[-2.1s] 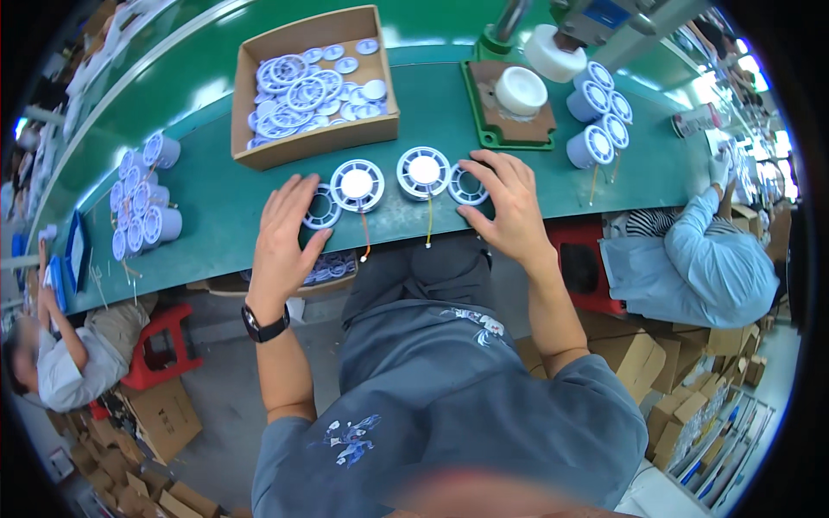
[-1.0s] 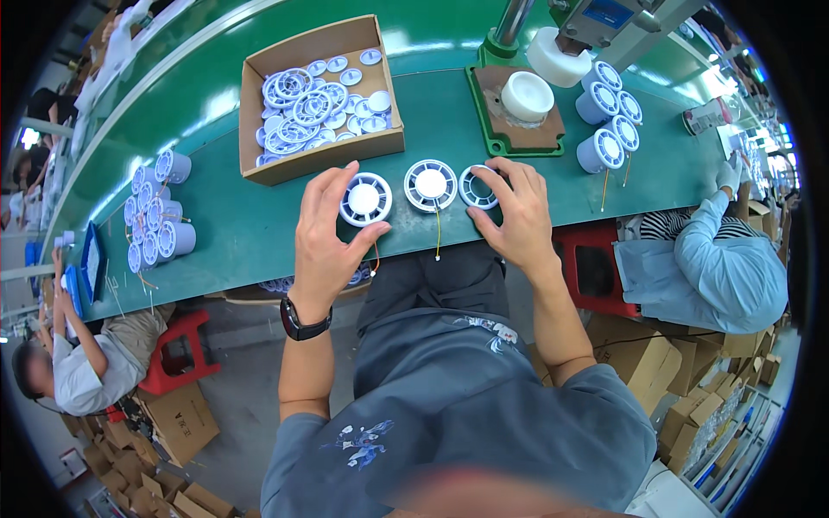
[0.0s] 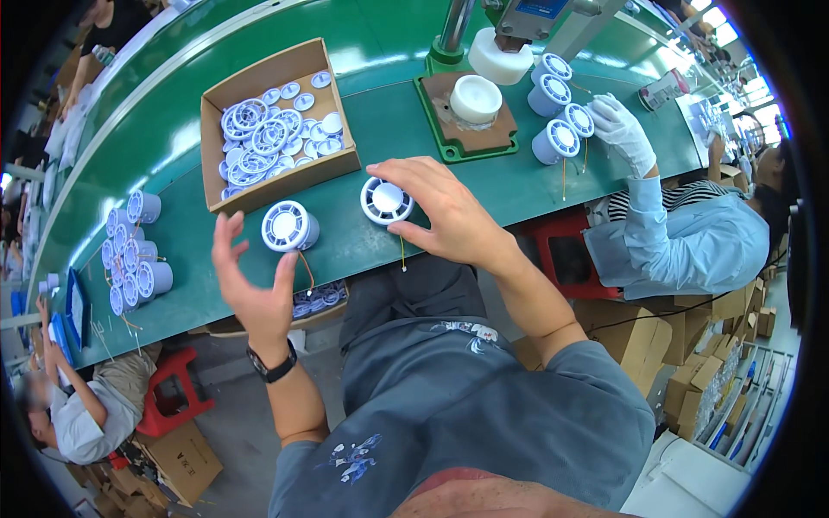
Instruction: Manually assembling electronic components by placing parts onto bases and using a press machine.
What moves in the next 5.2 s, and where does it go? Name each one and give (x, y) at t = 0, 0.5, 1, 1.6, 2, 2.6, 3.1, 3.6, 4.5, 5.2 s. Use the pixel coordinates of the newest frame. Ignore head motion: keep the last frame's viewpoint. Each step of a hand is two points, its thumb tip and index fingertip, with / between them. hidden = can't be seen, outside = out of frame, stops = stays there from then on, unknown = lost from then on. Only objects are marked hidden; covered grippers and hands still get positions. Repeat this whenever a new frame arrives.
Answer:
lavender cylindrical base with wire: (290, 228) (290, 228) (290, 228) (290, 228) (290, 228) (290, 228) (290, 228) (292, 222) (443, 87) (465, 89)
lavender cylindrical base with wire: (387, 201) (386, 199) (393, 175) (461, 77) (468, 88) (475, 96) (484, 94) (484, 86) (608, 134) (608, 134)
lavender spoked plastic ring: (285, 225) (285, 225) (285, 225) (285, 225) (285, 225) (285, 225) (285, 225) (288, 221) (444, 83) (468, 81)
lavender spoked plastic ring: (387, 198) (386, 196) (391, 170) (459, 71) (470, 79) (476, 88) (487, 86) (491, 77) (613, 131) (613, 131)
press lever with red knob: hidden hidden hidden hidden outside (607, 87) outside outside outside outside
left hand: (295, 251)/(228, 210) (406, 213)/(366, 164) (421, 189)/(388, 144) (486, 89)/(462, 55) (492, 100)/(473, 69) (491, 107)/(469, 72) (498, 109)/(468, 58) (298, 239)/(250, 203) (473, 101)/(444, 67) (490, 106)/(474, 82)
right hand: (398, 226)/(374, 167) (447, 203)/(442, 157) (480, 180)/(474, 158) (483, 181)/(477, 166) outside (655, 190)/(636, 167) unknown

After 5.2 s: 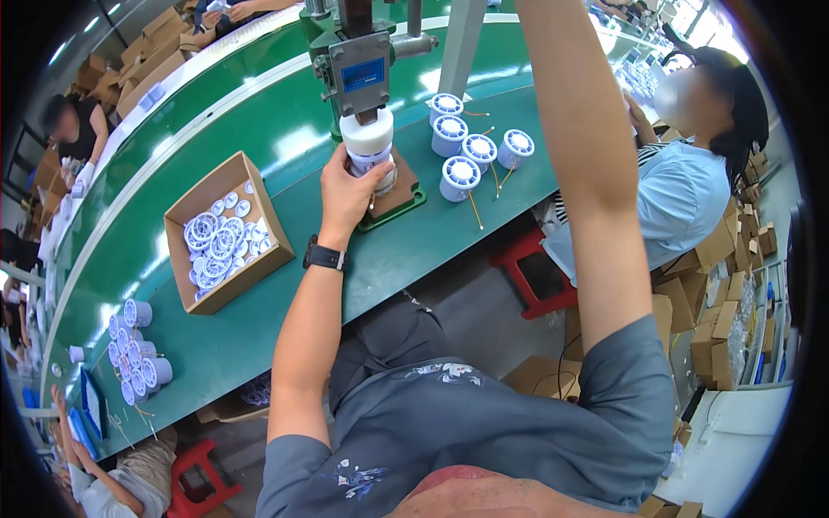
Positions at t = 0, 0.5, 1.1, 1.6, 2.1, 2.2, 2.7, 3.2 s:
lavender cylindrical base with wire: (369, 158) (350, 171) (361, 168) (366, 159) (504, 190) (519, 183) (504, 162) (504, 162)
lavender spoked plastic ring: (369, 150) (349, 164) (360, 160) (365, 152) (510, 187) (525, 178) (509, 156) (509, 156)
press lever with red knob: (414, 16) (468, 52) (395, 42) (382, 16) outside stops
lavender cylindrical base with wire: (137, 313) (137, 313) (137, 313) (137, 313) (137, 313) (137, 313) (169, 297) (192, 325)
left hand: (394, 166)/(378, 148) (407, 166)/(386, 140) (397, 165)/(376, 139) (386, 160)/(367, 132) (237, 284)/(206, 256) (165, 284)/(140, 268) (174, 296)/(156, 287) (167, 362)/(149, 360)

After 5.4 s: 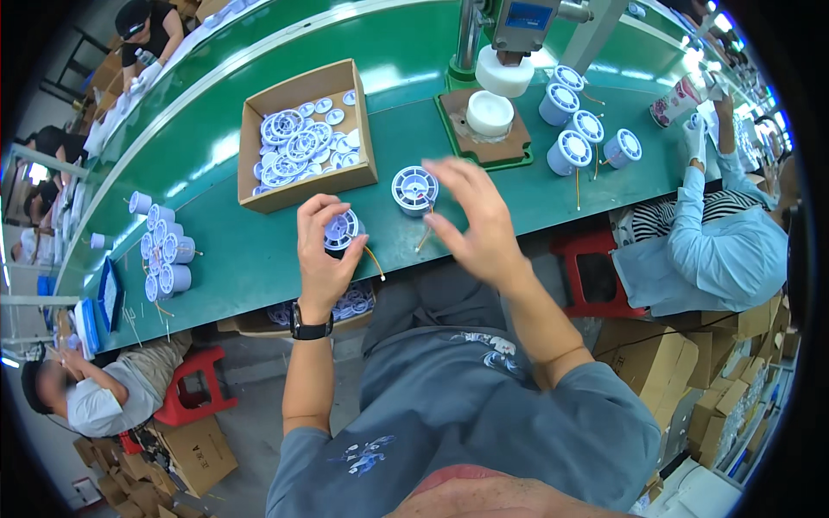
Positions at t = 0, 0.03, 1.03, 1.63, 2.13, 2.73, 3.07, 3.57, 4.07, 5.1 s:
small white round cap: hidden hidden hidden (441, 202) (480, 212) (488, 197) (499, 195) (519, 168) (502, 153) hidden
left hand: (361, 240)/(342, 204) (361, 239)/(343, 202) (293, 163)/(291, 158) (349, 127)/(347, 111) (280, 200)/(290, 177) (358, 287)/(347, 262) (333, 347)/(334, 340) (390, 376)/(396, 377) stops
right hand: (424, 234)/(417, 196) (426, 222)/(421, 181) (331, 133)/(324, 131) (442, 212)/(441, 200) (475, 219)/(471, 200) (484, 212)/(473, 193) (497, 204)/(490, 184) (505, 170)/(507, 156) (493, 154)/(491, 140) (472, 141)/(455, 137)

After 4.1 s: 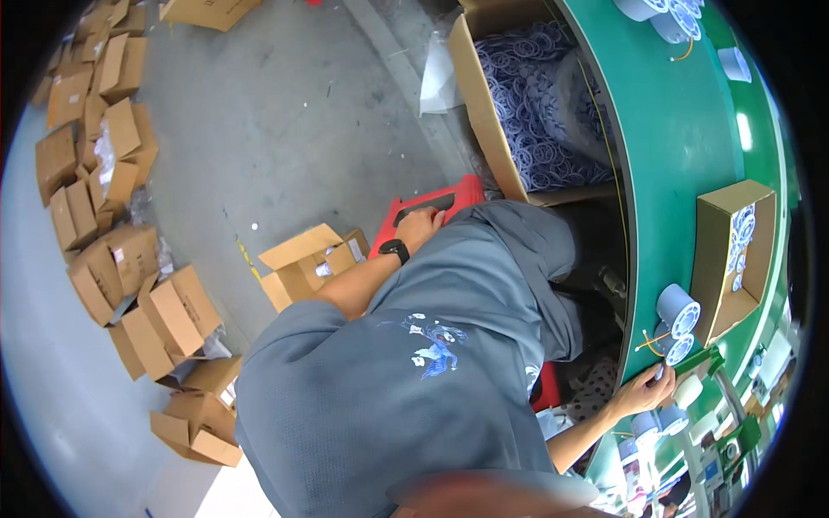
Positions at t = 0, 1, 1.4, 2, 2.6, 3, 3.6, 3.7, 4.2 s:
small white round cap: (659, 372) hidden hidden hidden hidden (651, 366) (644, 356) stops
lavender cylindrical base with wire: (733, 63) (733, 63) (733, 63) (733, 63) (733, 63) (733, 63) (733, 63) (767, 182) (672, 121)
left hand: (443, 213)/(436, 217) (440, 212)/(438, 215) (463, 205)/(471, 191) (551, 237)/(553, 240) (549, 213)/(551, 201) (586, 254)/(586, 253) (760, 150)/(773, 177) (747, 150)/(755, 175) (689, 143)/(696, 101)
right hand: (661, 364)/(669, 363) (674, 351)/(681, 337) (643, 348)/(651, 343) (675, 317)/(674, 321) (677, 326)/(675, 323) (647, 357)/(659, 362) (637, 352)/(649, 357) stops

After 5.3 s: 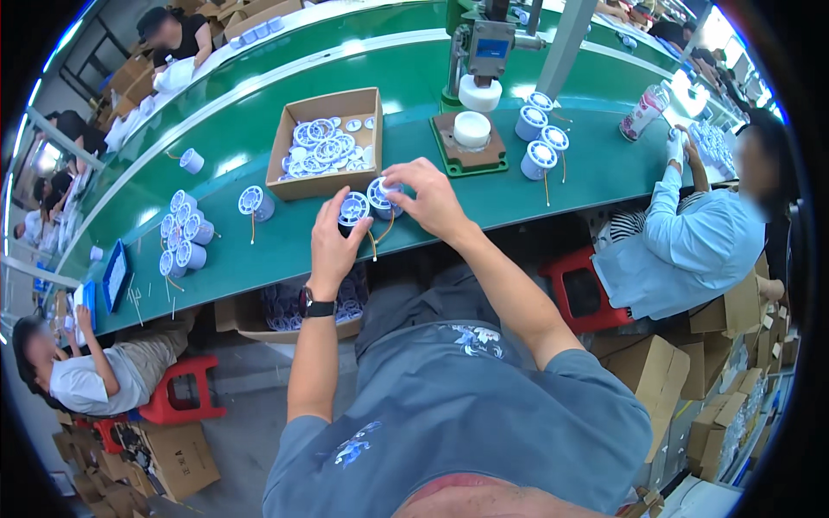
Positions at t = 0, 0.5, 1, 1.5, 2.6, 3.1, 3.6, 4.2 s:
small white round cap: (390, 186) (393, 185) (392, 196) (416, 183) stops
small white round cap: hidden hidden hidden hidden (320, 201) (343, 206) stops
left hand: (369, 221)/(348, 189) (375, 226)/(340, 191) (372, 231)/(337, 192) (352, 137)/(359, 117) (323, 214)/(314, 190) (339, 215)/(337, 199) (340, 217)/(336, 199) (341, 224)/(341, 198)
right hand: (392, 194)/(392, 180) (395, 200)/(393, 186) (395, 213)/(392, 196) (424, 182)/(424, 170) (434, 178)/(425, 172) stops

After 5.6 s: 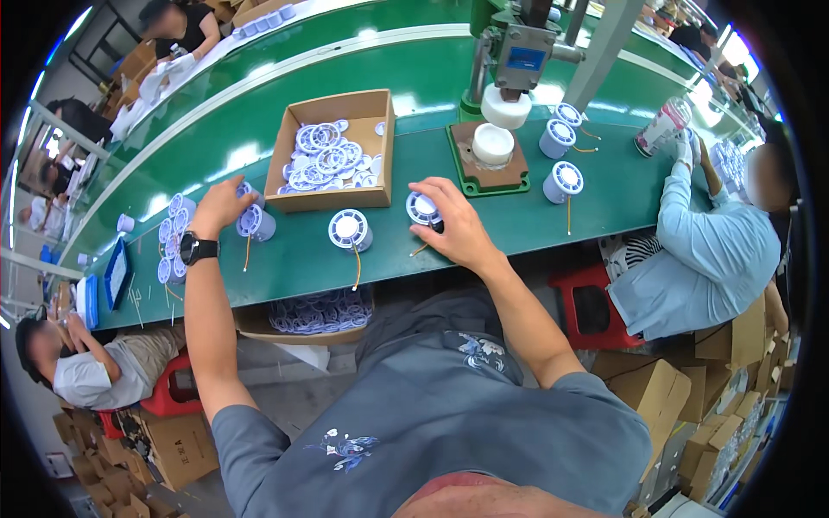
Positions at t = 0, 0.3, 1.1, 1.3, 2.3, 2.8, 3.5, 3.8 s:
small white round cap: (346, 227) (346, 227) (346, 227) (346, 227) (346, 227) (346, 227) (346, 227) (361, 218)
lavender spoked plastic ring: hidden hidden (324, 166) (324, 145) (328, 253) (321, 249) (363, 221) (361, 223)
lavender spoked plastic ring: hidden hidden (341, 136) (370, 114) (469, 224) (484, 225) (483, 223) (477, 224)
left hand: (253, 196)/(239, 175) (306, 227)/(288, 190) (325, 162)/(322, 146) (316, 147)/(310, 136) (343, 270)/(328, 237) (338, 264)/(310, 233) (384, 239)/(346, 200) (386, 234)/(346, 206)
right hand: (419, 231)/(414, 188) (423, 213)/(422, 174) (350, 126)/(341, 119) (379, 108)/(372, 93) (471, 246)/(466, 213) (475, 247)/(481, 206) (476, 247)/(488, 208) (468, 244)/(482, 209)

